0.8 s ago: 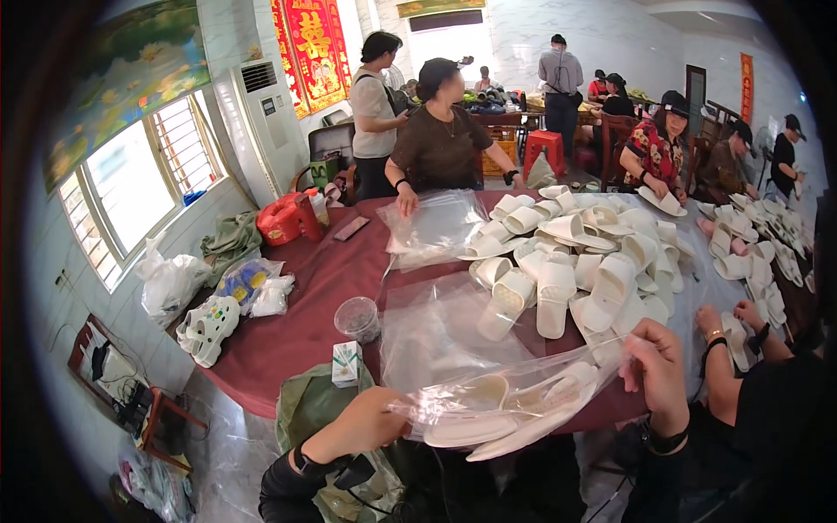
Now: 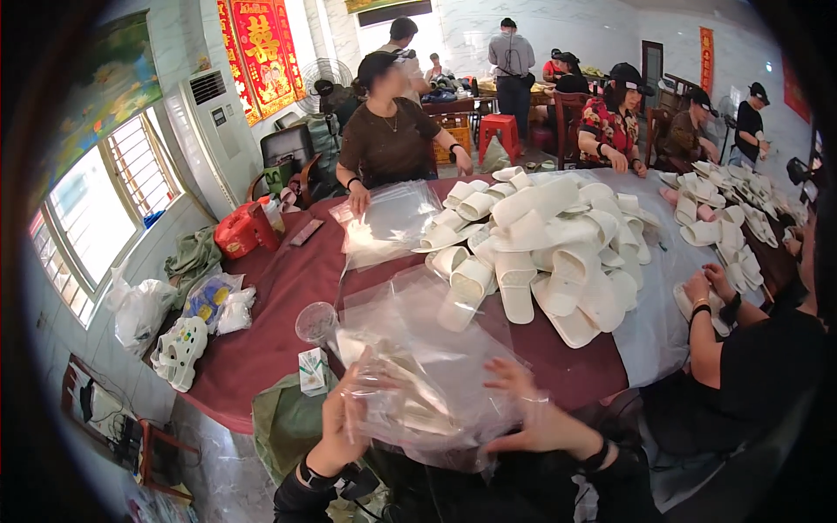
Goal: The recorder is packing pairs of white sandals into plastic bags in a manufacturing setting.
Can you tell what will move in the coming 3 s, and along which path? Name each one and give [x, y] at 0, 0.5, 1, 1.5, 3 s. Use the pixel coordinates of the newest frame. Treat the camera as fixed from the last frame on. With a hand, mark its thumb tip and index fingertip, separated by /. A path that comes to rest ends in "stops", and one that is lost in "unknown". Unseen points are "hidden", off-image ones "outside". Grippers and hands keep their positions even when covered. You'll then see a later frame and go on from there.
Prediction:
clear plastic bag with a pair of white sandals: [412, 390] [471, 355] [515, 348] [482, 359] [478, 360]
left hand: [354, 391]/[385, 367] [466, 437]/[490, 419] [422, 411]/[417, 389] [417, 409]/[407, 389] [415, 409]/[406, 387]
right hand: [487, 445]/[487, 374] [469, 418]/[467, 387] [516, 388]/[512, 381] [494, 382]/[487, 388] [492, 388]/[487, 387]

